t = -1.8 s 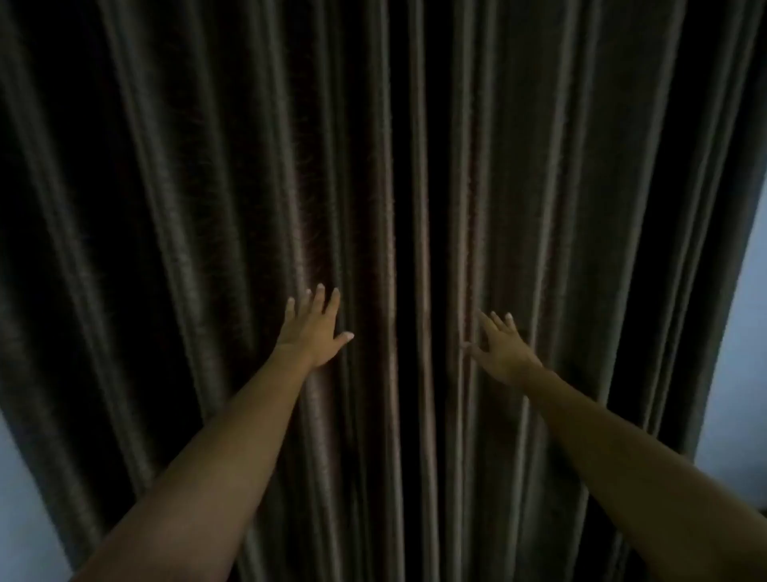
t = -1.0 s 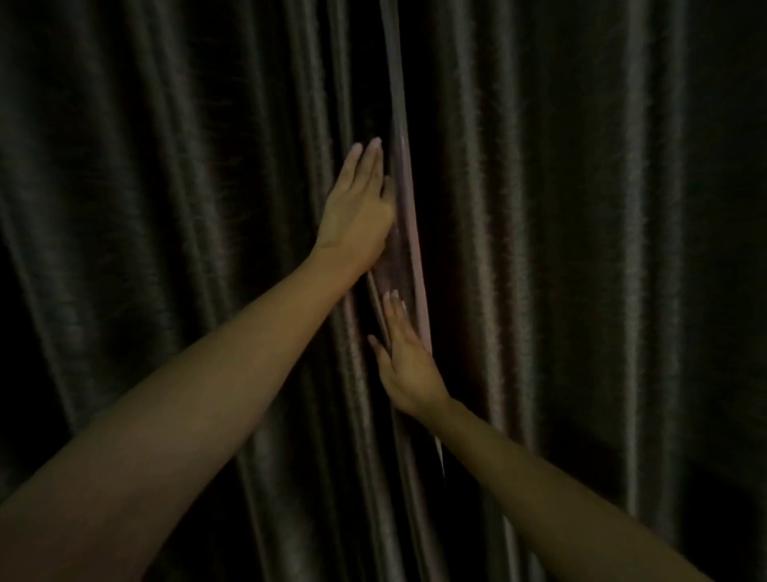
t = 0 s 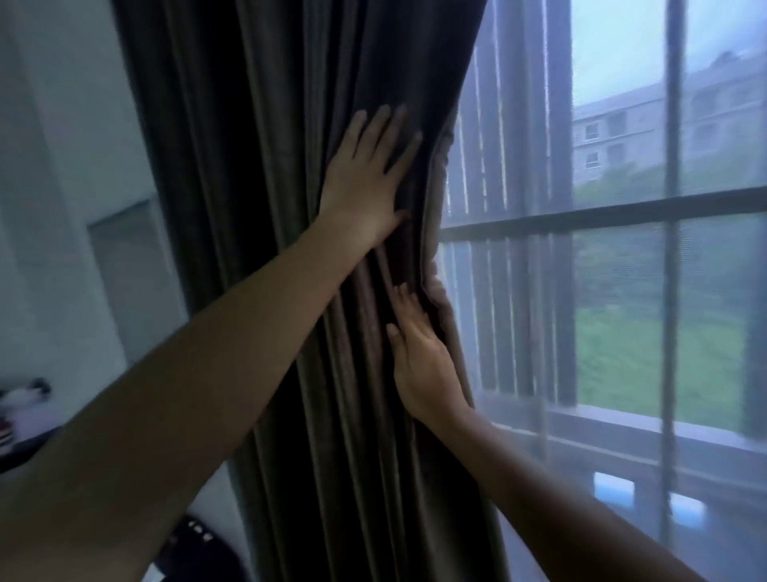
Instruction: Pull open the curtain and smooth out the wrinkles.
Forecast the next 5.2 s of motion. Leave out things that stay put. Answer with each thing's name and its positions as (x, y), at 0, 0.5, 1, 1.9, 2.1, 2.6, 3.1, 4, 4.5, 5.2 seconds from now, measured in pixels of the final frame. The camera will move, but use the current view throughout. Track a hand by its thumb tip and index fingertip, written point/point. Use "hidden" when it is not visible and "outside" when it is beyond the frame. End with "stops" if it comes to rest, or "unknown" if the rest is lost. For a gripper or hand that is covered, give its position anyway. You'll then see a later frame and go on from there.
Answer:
brown curtain panel: (318, 276) (253, 248) (206, 267) (193, 283) (194, 271) (194, 271) hidden hidden hidden hidden
left hand: (414, 205)/(421, 123) (271, 234)/(262, 166) (217, 257)/(197, 187) (244, 234)/(233, 197) (296, 186)/(273, 140) (612, 141)/(595, 57) outside unknown
right hand: (394, 327)/(396, 289) (272, 316)/(271, 288) (216, 318)/(214, 289) (232, 346)/(242, 322) (315, 325)/(312, 316) (641, 300)/(630, 266) outside unknown

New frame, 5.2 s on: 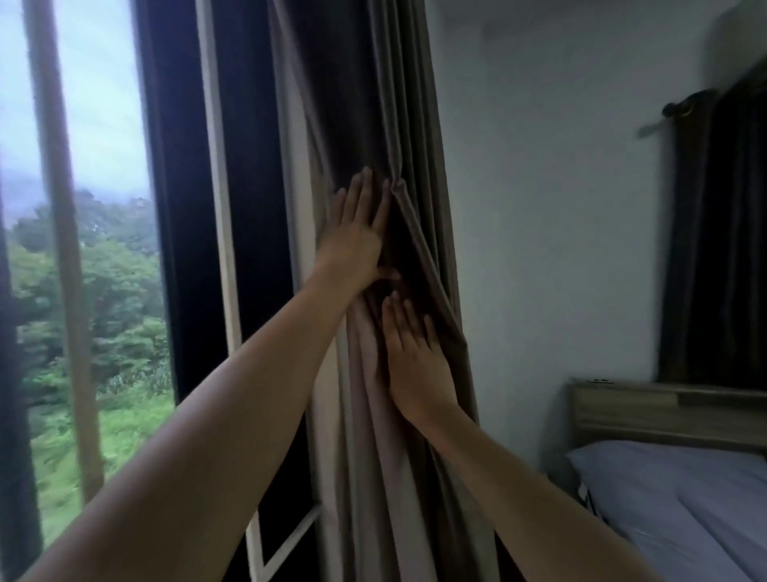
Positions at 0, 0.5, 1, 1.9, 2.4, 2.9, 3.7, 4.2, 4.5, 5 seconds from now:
brown curtain panel: (401, 288) (416, 279) (405, 307) (347, 437) (317, 501) (312, 557) outside (351, 545) (350, 540) (365, 568)
left hand: (397, 271)/(386, 179) (400, 288)/(398, 207) (393, 259)/(387, 209) (395, 237)/(309, 145) (221, 430)/(231, 299) (232, 517)/(250, 396) (324, 479)/(298, 410) (259, 523)/(264, 429) (271, 512)/(264, 432) (263, 548)/(283, 450)
right hand: (393, 352)/(395, 299) (394, 353)/(400, 308) (382, 392)/(391, 329) (496, 504)/(454, 445) (420, 442)/(426, 388) (314, 552)/(355, 446) outside outside/(362, 562) (383, 461)/(419, 392) outside

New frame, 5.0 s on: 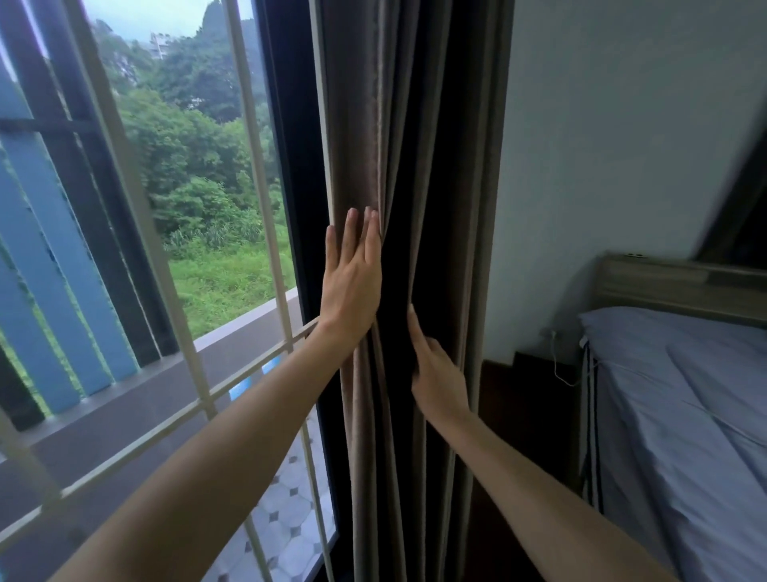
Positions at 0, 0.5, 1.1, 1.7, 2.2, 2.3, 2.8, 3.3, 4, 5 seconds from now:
brown curtain panel: (413, 276) (414, 284) (412, 268) (411, 282) (415, 292) (415, 293) (416, 282) (417, 272) (425, 284) (433, 277)
left hand: (350, 268)/(363, 210) (378, 261)/(371, 212) (363, 274)/(369, 214) (371, 271)/(373, 213) (383, 270)/(381, 215) (407, 258)/(379, 218) (367, 277)/(371, 218) (375, 272)/(376, 215) (397, 261)/(390, 216) (403, 276)/(399, 223)
right hand: (411, 362)/(417, 308) (399, 377)/(390, 328) (436, 311)/(449, 271) (415, 332)/(431, 293) (400, 388)/(397, 338) (389, 387)/(390, 339) (409, 341)/(408, 317) (444, 288)/(464, 241) (416, 376)/(413, 330) (466, 271)/(497, 225)

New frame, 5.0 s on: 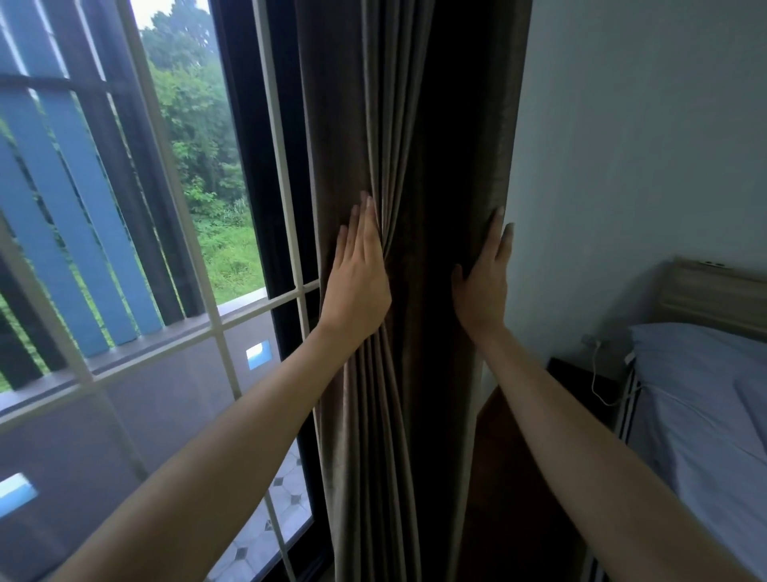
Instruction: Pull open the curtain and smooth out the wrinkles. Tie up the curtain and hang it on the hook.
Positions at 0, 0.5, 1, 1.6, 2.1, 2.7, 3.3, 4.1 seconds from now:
brown curtain panel: (410, 270) (379, 271) (379, 265) (381, 268) (386, 263) (419, 253) (392, 256) (369, 277)
left hand: (369, 267)/(363, 202) (369, 265)/(366, 199) (391, 264)/(384, 201) (386, 307)/(373, 275) (390, 356)/(363, 319) (418, 347)/(416, 335) (407, 361)/(402, 342) (392, 352)/(376, 341)
right hand: (459, 267)/(501, 214) (402, 358)/(401, 321) (359, 387)/(370, 349) (396, 366)/(394, 364) (391, 373)/(390, 364) (405, 358)/(420, 326) (391, 362)/(394, 357) (397, 392)/(403, 373)

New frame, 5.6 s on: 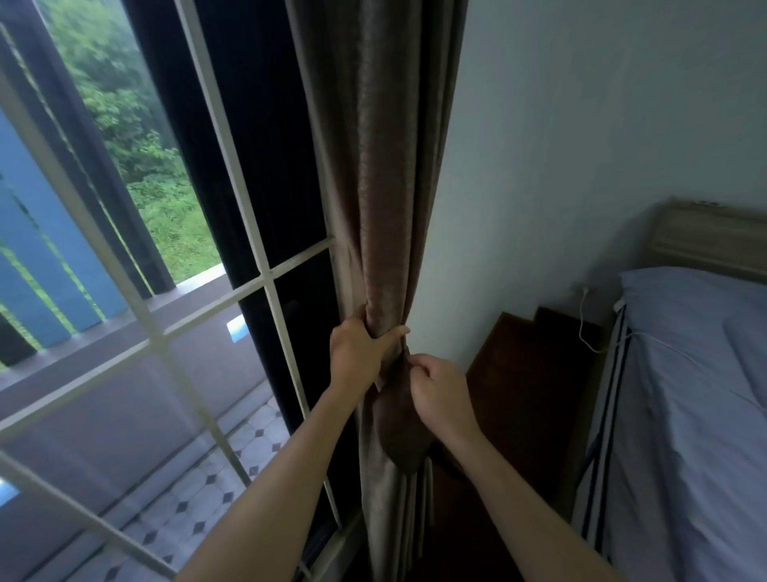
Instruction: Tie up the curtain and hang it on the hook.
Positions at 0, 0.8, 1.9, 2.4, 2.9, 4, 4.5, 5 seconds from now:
brown fabric tieback: (401, 426) (364, 420) (359, 384) (363, 357) (382, 362) (397, 364) (398, 369) (441, 335)
left hand: (410, 326)/(378, 310) (405, 337)/(385, 322) (346, 367)/(356, 365) (376, 371)/(385, 355) (426, 384)/(377, 333) (424, 376)/(409, 355) (416, 375)/(399, 353) (417, 371)/(396, 349)
right hand: (413, 362)/(398, 359) (389, 371)/(385, 350) (382, 367)/(389, 354) (388, 367)/(394, 354) (412, 371)/(403, 363) (413, 341)/(404, 345) (402, 332)/(401, 331) (454, 332)/(448, 320)

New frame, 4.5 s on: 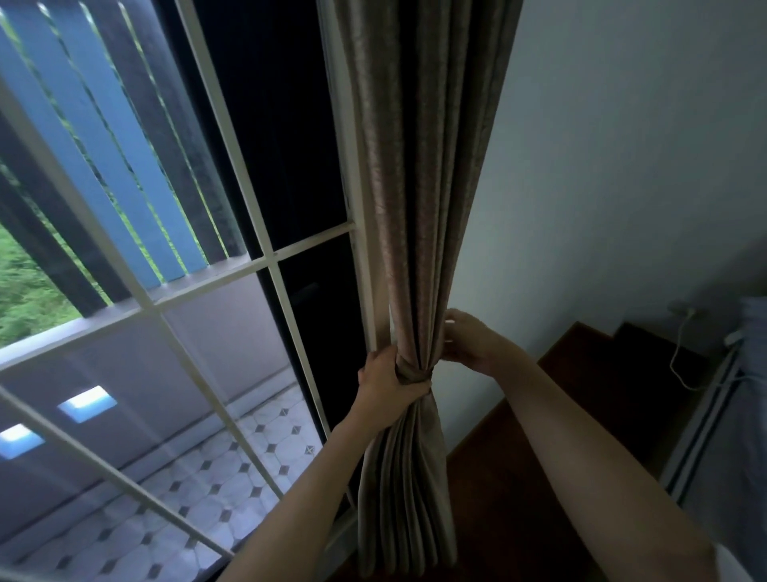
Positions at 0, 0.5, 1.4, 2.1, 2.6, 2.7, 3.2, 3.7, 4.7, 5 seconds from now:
brown curtain panel: (422, 246) (408, 241) (403, 254) (399, 242) (403, 246) (405, 245) (411, 236) (438, 210) (525, 192) (523, 200)
brown fabric tieback: (413, 370) (466, 341) (417, 435) (369, 390) (349, 392) (342, 394) (331, 391) (337, 395) (468, 367) (467, 372)
left hand: (429, 380)/(417, 353) (429, 376)/(413, 348) (409, 398)/(408, 389) (323, 388)/(334, 366) (329, 419)/(331, 457) (338, 415)/(358, 445) (322, 391)/(329, 395) (328, 396)/(336, 390) (430, 348)/(428, 320) (431, 358)/(429, 328)
right hand: (425, 330)/(427, 329) (482, 340)/(478, 326) (456, 491)/(449, 475) (368, 404)/(373, 390) (354, 402)/(369, 385) (355, 403)/(368, 388) (378, 394)/(409, 375) (389, 360)/(398, 325) (484, 309)/(483, 305) (483, 311)/(479, 303)

